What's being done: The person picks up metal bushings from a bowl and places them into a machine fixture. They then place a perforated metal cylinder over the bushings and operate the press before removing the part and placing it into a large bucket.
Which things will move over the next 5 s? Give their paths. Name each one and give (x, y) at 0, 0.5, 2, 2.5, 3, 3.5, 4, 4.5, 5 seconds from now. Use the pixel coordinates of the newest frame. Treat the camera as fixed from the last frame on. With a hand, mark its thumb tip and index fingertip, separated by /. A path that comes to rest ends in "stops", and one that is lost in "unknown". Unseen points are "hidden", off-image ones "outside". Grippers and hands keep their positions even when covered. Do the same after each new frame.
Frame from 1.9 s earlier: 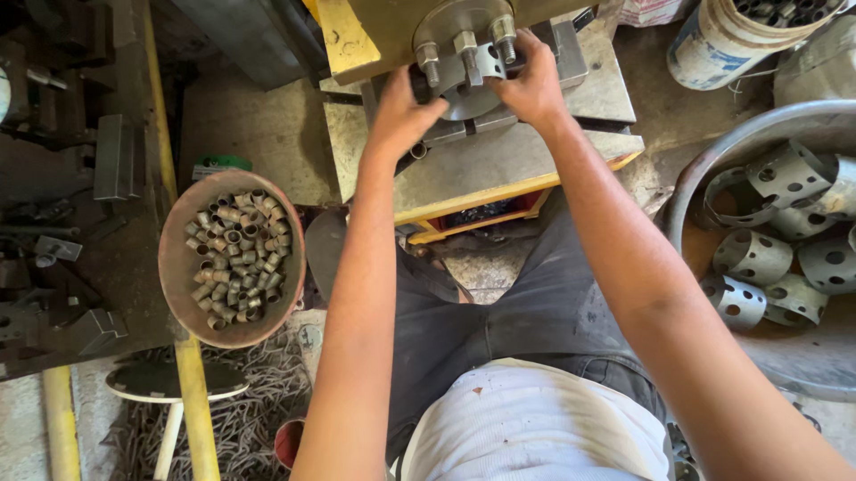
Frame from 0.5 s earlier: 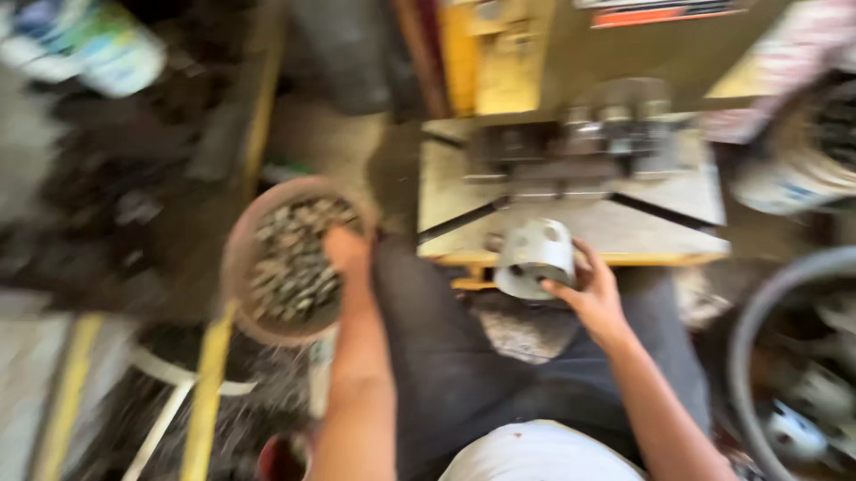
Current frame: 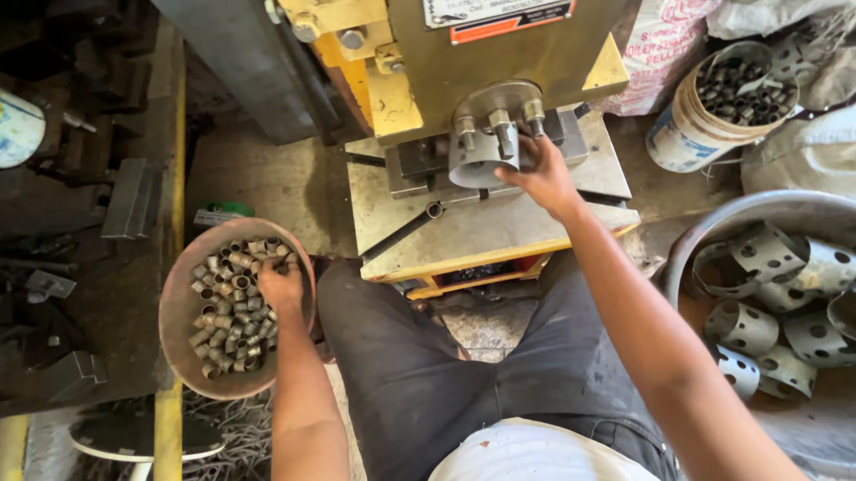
perforated metal cylinder: (483, 155) (482, 146) (492, 149) (492, 149) (490, 148) (489, 145) (489, 180) (436, 255) (448, 256)
small metal bushing: (280, 266) (284, 260) hidden hidden (445, 146) (453, 152) (462, 159) (405, 255) (417, 253)
left hand: (290, 260)/(279, 258) (271, 257)/(277, 245) (475, 135)/(454, 135) (484, 130)/(467, 127) (427, 159)/(411, 123) (464, 167)/(430, 122) (473, 206)/(451, 165) (293, 328)/(256, 322) (286, 342)/(266, 327)
right hand: (498, 172)/(513, 125) (500, 152)/(509, 114) (504, 153)/(518, 121) (504, 149)/(519, 118) (504, 149)/(515, 117) (505, 147)/(516, 117) (500, 215)/(519, 152) (455, 274)/(453, 223) (467, 273)/(465, 223)

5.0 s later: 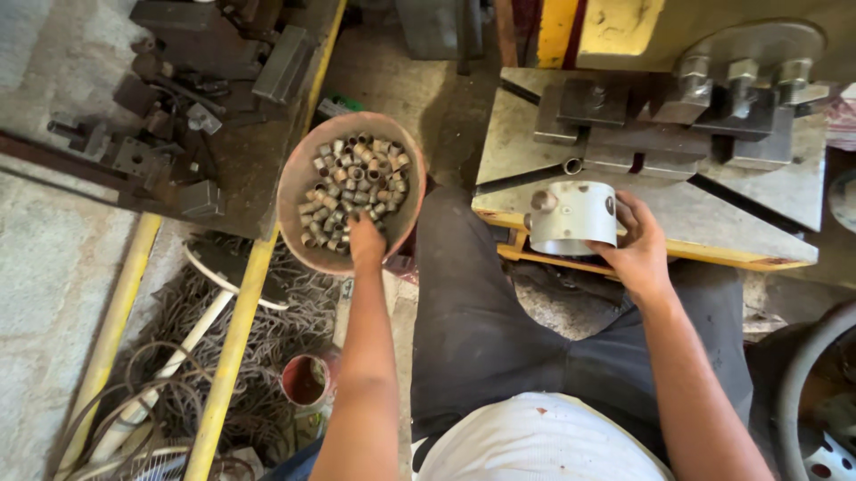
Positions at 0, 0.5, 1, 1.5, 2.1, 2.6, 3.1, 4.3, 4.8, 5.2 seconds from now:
perforated metal cylinder: (574, 218) (689, 141) (662, 125) (681, 127) (674, 131) (676, 133) (676, 137) (670, 126) stops
small metal bushing: (543, 202) (669, 106) hidden hidden hidden hidden hidden hidden hidden hidden
small metal bushing: hidden (380, 203) (525, 160) (629, 109) hidden hidden hidden hidden (623, 106) (625, 105)
left hand: (373, 230)/(362, 210) (402, 206)/(384, 190) (557, 172)/(529, 141) (664, 118)/(646, 87) (661, 97)/(636, 103) (663, 96)/(650, 93) (659, 99)/(634, 98) (631, 100)/(628, 86) (592, 127)/(605, 75) (594, 132)/(607, 76)
right hand: (585, 243)/(610, 193) (687, 175)/(742, 136) (670, 135)/(726, 105) (678, 138)/(728, 102) (668, 146)/(744, 99) (676, 141)/(730, 100) (688, 141)/(732, 100) (685, 134)/(728, 100) (691, 132)/(727, 102) (693, 131)/(720, 107)

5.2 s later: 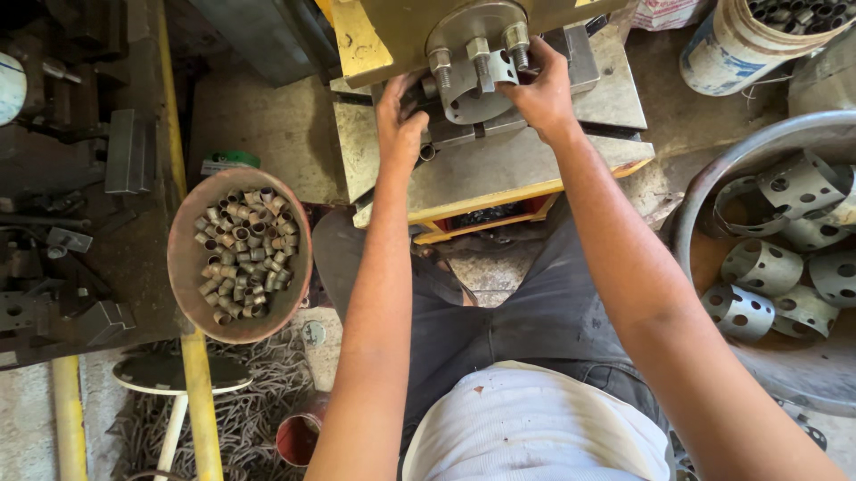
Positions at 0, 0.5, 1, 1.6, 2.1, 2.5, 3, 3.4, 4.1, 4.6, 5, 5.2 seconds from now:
perforated metal cylinder: (477, 86) (478, 84) (631, 204) (838, 463) hidden hidden hidden hidden hidden hidden hidden hidden
perforated metal cylinder: (801, 184) (801, 184) (801, 184) (801, 184) (801, 184) (800, 195) (650, 229) (449, 260) (440, 272) (445, 255) (493, 99) (493, 81)
small metal bushing: (428, 87) (530, 118) (641, 151) hidden hidden hidden hidden hidden hidden hidden hidden hidden
small metal bushing: hidden hidden hidden hidden hidden hidden hidden hidden hidden (260, 298) (365, 208) (421, 141)
left hand: (421, 118)/(407, 64) (453, 114)/(420, 60) (509, 198)/(517, 177) (514, 199)/(518, 188) (527, 205)/(529, 193) (471, 226)/(474, 215) (525, 251)/(523, 221) (494, 265)/(450, 223) (281, 294)/(254, 288) (275, 295)/(264, 293) (385, 211)/(361, 192) (439, 157)/(413, 129)
right hand: (493, 83)/(503, 55) (490, 89)/(507, 35) (650, 232)/(661, 192) outside outside (788, 207)/(813, 189) (733, 226)/(745, 219) (536, 283)/(532, 241) (498, 269)/(498, 211) (496, 261)/(498, 199) (519, 120)/(534, 46) (519, 91)/(532, 35)

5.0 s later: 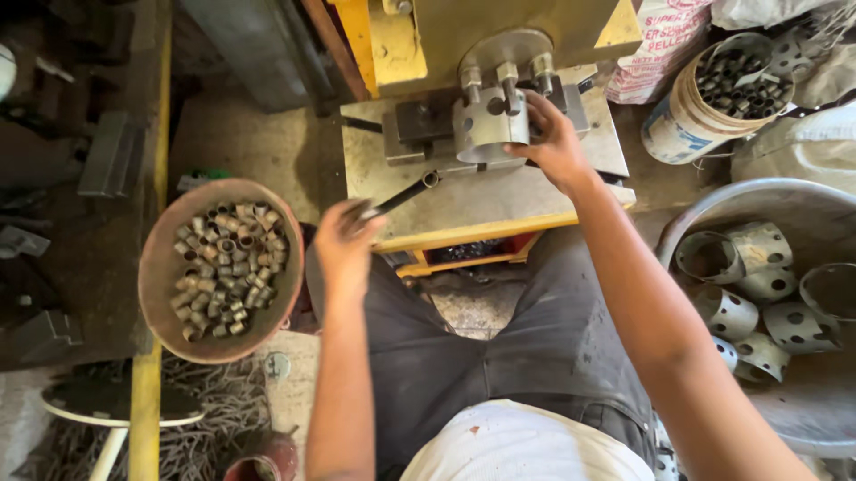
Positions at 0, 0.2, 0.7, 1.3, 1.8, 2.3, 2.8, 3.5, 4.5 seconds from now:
perforated metal cylinder: (491, 126) (490, 113) (510, 109) (509, 115) (506, 122) (505, 117) (506, 116) (509, 114) (500, 132)
small metal bushing: (358, 216) (421, 158) hidden hidden hidden hidden hidden (461, 109) (453, 121)
left hand: (378, 221)/(356, 202) (436, 174)/(414, 146) (469, 101)/(459, 90) (473, 85)/(467, 86) (476, 100)/(458, 102) (485, 99)/(469, 89) (474, 101)/(463, 90) (432, 132)/(422, 94) (469, 171)/(433, 132)
right hand: (507, 152)/(523, 91) (508, 127)/(521, 83) (510, 128)/(521, 90) (503, 125)/(519, 73) (505, 129)/(520, 94) (508, 119)/(523, 81) (508, 118)/(520, 87) (512, 116)/(522, 89) (512, 172)/(537, 112)

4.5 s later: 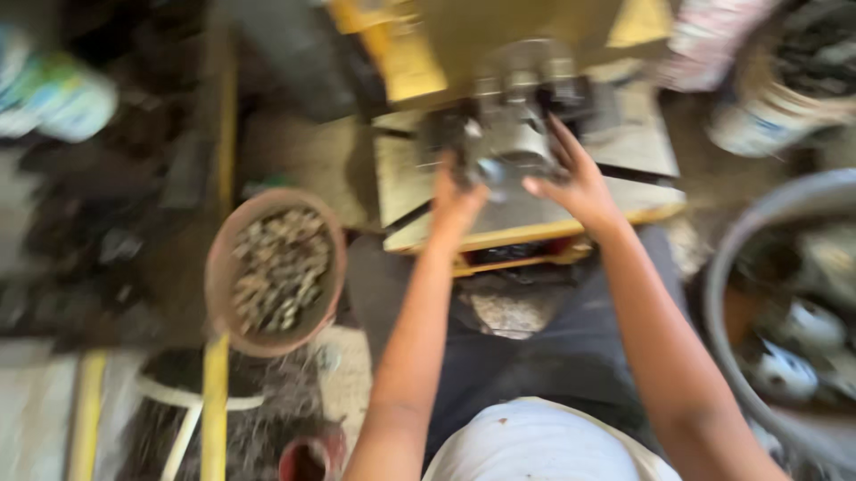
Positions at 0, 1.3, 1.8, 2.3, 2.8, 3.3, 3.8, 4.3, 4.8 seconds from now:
perforated metal cylinder: (511, 144) (520, 133) (523, 110) (524, 109) stops
small metal bushing: hidden (375, 213) (474, 101) hidden hidden hidden (477, 105) (478, 106) (470, 117)
left hand: (488, 181)/(454, 143) (387, 215)/(374, 203) (504, 92)/(496, 88) (517, 85)/(491, 101) (516, 87)/(494, 94) (517, 88)/(500, 94) (467, 126)/(453, 74) (464, 134)/(450, 83) (502, 128)/(475, 75)
right hand: (528, 182)/(557, 119) (546, 156)/(557, 104) (549, 126)/(556, 78) (540, 123)/(554, 80) (537, 112)/(554, 79) (538, 109)/(552, 80) stops

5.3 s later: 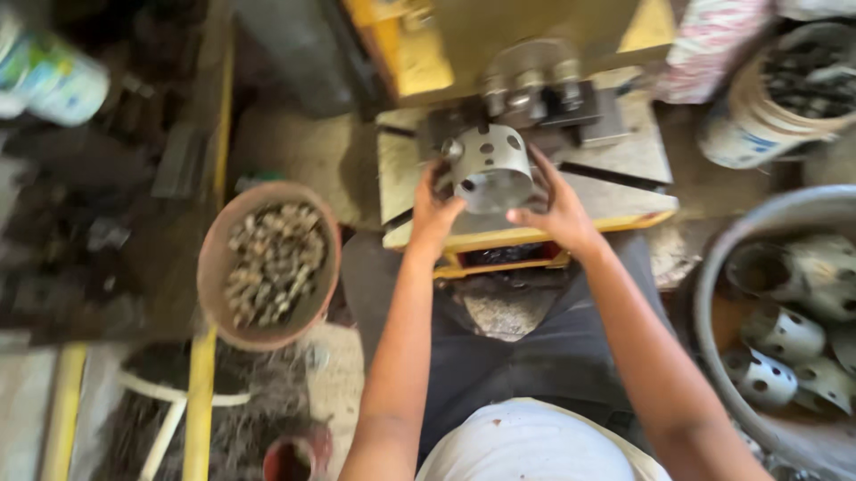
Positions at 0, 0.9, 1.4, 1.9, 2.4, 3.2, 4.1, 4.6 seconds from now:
perforated metal cylinder: (490, 168) (456, 239) (514, 143) (517, 129) (517, 131) (527, 125) stops
small metal bushing: (452, 150) (438, 227) hidden hidden hidden hidden hidden hidden
small metal bushing: hidden hidden (333, 256) (443, 140) hidden hidden hidden hidden
left hand: (467, 199)/(447, 157) (284, 318)/(281, 320) (330, 263)/(326, 248) (461, 147)/(452, 132) (501, 109)/(481, 114) (510, 106)/(490, 107) (509, 107)/(483, 114) (511, 108)/(494, 110)
right hand: (510, 219)/(533, 147) (477, 264)/(488, 217) (536, 150)/(544, 110) (542, 143)/(556, 94) (530, 146)/(548, 97) (541, 128)/(561, 90) (532, 130)/(553, 93) (532, 127)/(553, 93)

